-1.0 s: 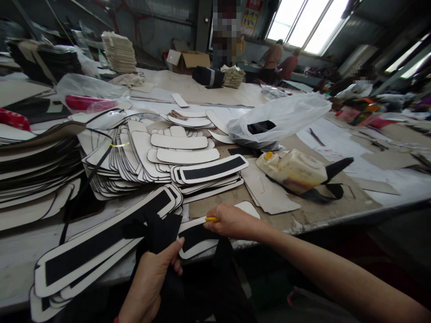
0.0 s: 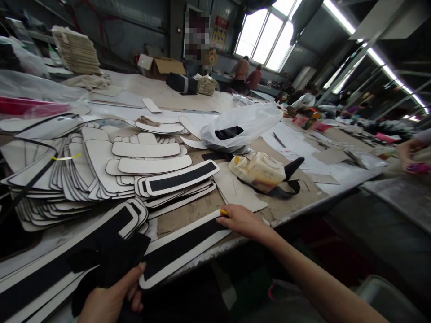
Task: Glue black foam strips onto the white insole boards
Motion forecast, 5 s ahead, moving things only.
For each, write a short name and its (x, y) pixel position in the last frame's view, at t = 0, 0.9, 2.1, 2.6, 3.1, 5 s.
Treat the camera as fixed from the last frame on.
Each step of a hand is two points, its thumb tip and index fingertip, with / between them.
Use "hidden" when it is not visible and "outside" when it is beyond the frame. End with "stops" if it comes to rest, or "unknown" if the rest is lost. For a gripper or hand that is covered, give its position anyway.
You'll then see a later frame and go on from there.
yellow glue brush: (224, 213) (222, 215) (226, 213) (226, 212) (235, 210) (152, 159)
bunch of black foam strips: (118, 262) (122, 257) hidden hidden (128, 252) hidden
black foam strip: (191, 242) (188, 243) (189, 244) (53, 252) stops
right hand: (219, 219)/(222, 220) (218, 222)/(222, 221) (222, 220)/(226, 218) (221, 220)/(226, 218) (234, 209)/(236, 216) (152, 178)/(155, 164)

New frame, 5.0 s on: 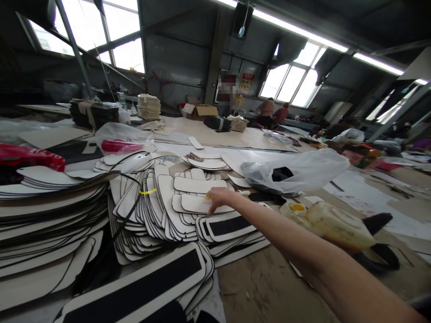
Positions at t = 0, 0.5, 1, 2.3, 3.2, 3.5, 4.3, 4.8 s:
yellow glue brush: (209, 196) (208, 192) (270, 215) outside (341, 295) outside outside outside
bunch of black foam strips: hidden hidden outside outside outside (204, 322) outside outside
white insole board: (207, 204) (210, 202) (281, 237) (277, 322) stops
right hand: (210, 218)/(209, 201) (211, 209)/(209, 194) (277, 230)/(266, 223) (348, 305)/(317, 310) (333, 287)/(328, 288) outside outside outside

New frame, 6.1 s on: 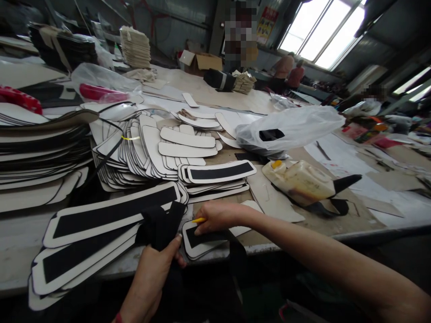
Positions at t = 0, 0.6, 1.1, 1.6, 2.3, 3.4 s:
yellow glue brush: (200, 220) (196, 224) (196, 228) (261, 206) (251, 203) (267, 199)
bunch of black foam strips: (160, 227) (166, 226) (172, 225) (180, 225) stops
black foam strip: (226, 236) (222, 239) (226, 242) (226, 229) (220, 228) (222, 227)
left hand: (184, 235)/(179, 252) (189, 237)/(185, 252) (193, 237)/(189, 254) (196, 238)/(192, 259) (201, 240)/(197, 258) (200, 239)/(191, 262)
right hand: (198, 235)/(207, 233) (196, 238)/(202, 233) (198, 241)/(202, 231) (257, 218)/(259, 218) (248, 212)/(251, 207) (259, 205)/(265, 201)

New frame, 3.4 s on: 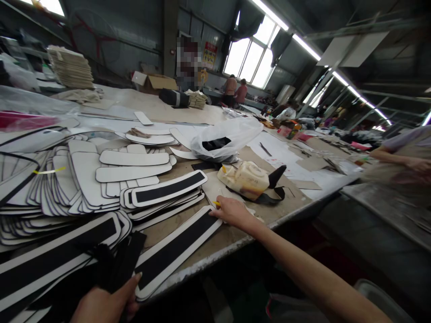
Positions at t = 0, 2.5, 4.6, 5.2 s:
yellow glue brush: (219, 205) (240, 228) (237, 211) (180, 240)
bunch of black foam strips: (121, 262) hidden hidden (110, 271)
white insole board: (179, 249) (164, 269) (0, 279) (0, 279)
black foam strip: (178, 248) (163, 267) (1, 279) (1, 279)
right hand: (212, 213)/(218, 207) (214, 226)/(217, 227) (252, 189)/(240, 202) (185, 225)/(187, 227)

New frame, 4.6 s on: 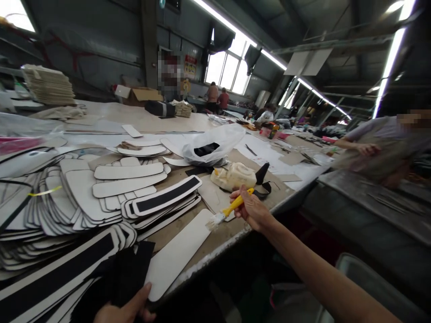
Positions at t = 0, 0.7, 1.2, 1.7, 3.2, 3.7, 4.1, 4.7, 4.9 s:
yellow glue brush: (231, 206) (185, 239) (196, 233) (219, 211) (196, 238) (229, 210) (204, 240) (209, 256) (226, 257)
bunch of black foam strips: hidden (123, 277) (125, 280) (123, 281) (127, 280) (125, 280) (108, 303) outside outside
black foam strip: hidden hidden hidden hidden hidden hidden hidden (161, 287) (172, 284)
right hand: (241, 186)/(233, 198) (189, 224)/(190, 227) (196, 222)/(199, 223) (219, 207)/(220, 207) (197, 230)/(199, 232) (226, 207)/(225, 207) (189, 242)/(193, 249) (187, 238)/(198, 250) (207, 241)/(213, 250)

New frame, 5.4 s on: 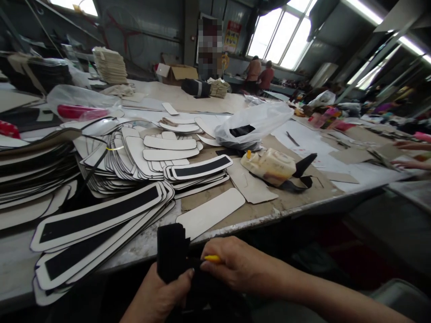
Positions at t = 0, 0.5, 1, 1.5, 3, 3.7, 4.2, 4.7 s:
yellow glue brush: (213, 258) (201, 210) (200, 208) (211, 203) (228, 192) (229, 190) (245, 188) (264, 207)
bunch of black foam strips: (172, 252) (158, 222) (161, 217) (161, 218) hidden hidden (162, 220) (144, 232)
black foam strip: (202, 278) (208, 222) (208, 219) (209, 216) (202, 221) (203, 220) (209, 216) (210, 220)
left hand: (195, 264)/(188, 282) (181, 227)/(177, 247) (186, 222)/(181, 243) (184, 224)/(178, 246) unknown
right hand: (206, 263)/(205, 267) (199, 220)/(204, 222) (198, 217)/(203, 219) (209, 213)/(211, 211) (224, 198)/(228, 195) (228, 199)/(230, 192) (234, 193)/(239, 198) (249, 193)/(254, 202)

